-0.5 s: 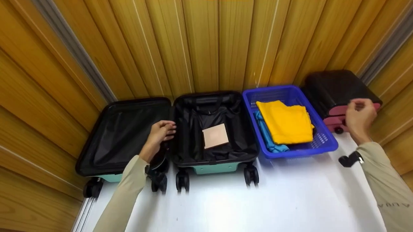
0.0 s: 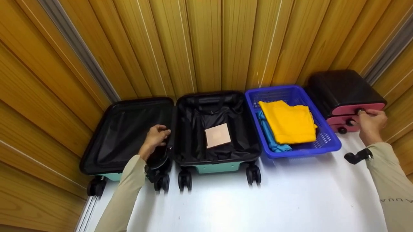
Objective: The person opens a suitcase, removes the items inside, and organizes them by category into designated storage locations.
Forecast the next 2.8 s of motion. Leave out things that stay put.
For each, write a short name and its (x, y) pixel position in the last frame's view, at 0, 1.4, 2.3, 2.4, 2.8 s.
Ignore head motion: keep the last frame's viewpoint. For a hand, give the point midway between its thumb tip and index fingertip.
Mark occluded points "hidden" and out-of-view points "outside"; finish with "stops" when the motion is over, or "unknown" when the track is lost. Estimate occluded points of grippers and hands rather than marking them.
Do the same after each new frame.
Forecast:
pink drawer with black knob: (357, 110) (365, 118) (371, 115) stops
right hand: (365, 113) (373, 123) unknown

